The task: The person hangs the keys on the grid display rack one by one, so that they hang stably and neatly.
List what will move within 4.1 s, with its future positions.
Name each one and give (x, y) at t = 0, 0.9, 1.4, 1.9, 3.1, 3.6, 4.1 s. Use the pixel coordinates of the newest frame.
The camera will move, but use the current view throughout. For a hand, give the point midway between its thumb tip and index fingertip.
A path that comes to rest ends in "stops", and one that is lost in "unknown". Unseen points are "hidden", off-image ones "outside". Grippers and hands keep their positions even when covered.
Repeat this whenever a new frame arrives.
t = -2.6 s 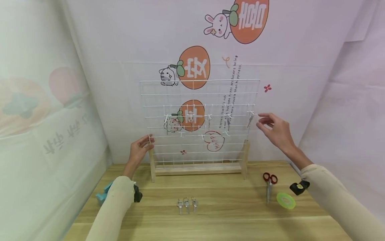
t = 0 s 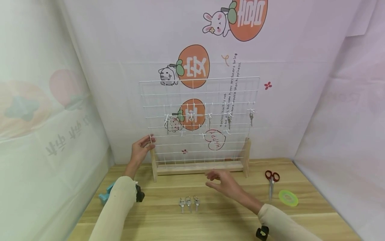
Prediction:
silver key with ring: (182, 205) (182, 205) (182, 205) (182, 205) (178, 186) (182, 159) (183, 144)
right hand: (209, 180) (198, 190) (190, 193) (185, 197) (182, 181) (185, 155) (187, 138)

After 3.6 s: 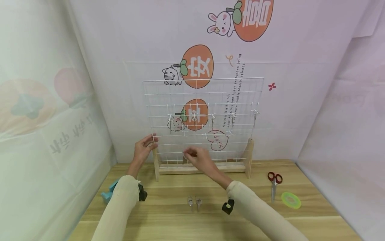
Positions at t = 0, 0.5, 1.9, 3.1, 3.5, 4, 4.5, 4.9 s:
silver key with ring: (185, 159) (186, 144) (185, 139) stops
silver key with ring: (191, 204) (191, 204) (191, 204) (191, 204) (190, 203) (191, 204) (192, 191) (198, 178)
right hand: (187, 155) (190, 138) (193, 158) (194, 195) (192, 199) (193, 198) (194, 185) (199, 171)

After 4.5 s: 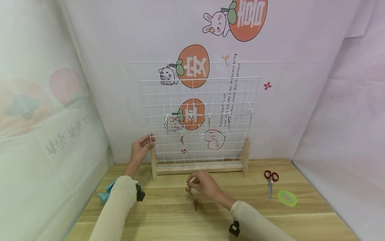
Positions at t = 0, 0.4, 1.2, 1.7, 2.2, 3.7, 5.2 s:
silver key with ring: (189, 190) (195, 177) (204, 150) (205, 145) (204, 143) stops
right hand: (191, 185) (196, 170) (207, 143) (208, 138) (208, 136) (205, 183) (200, 196)

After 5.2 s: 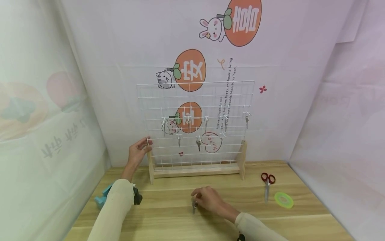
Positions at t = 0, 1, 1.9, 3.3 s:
silver key with ring: (194, 205) (213, 182) (228, 147) (222, 142)
right hand: (197, 198) (218, 176) (233, 140) (229, 136)

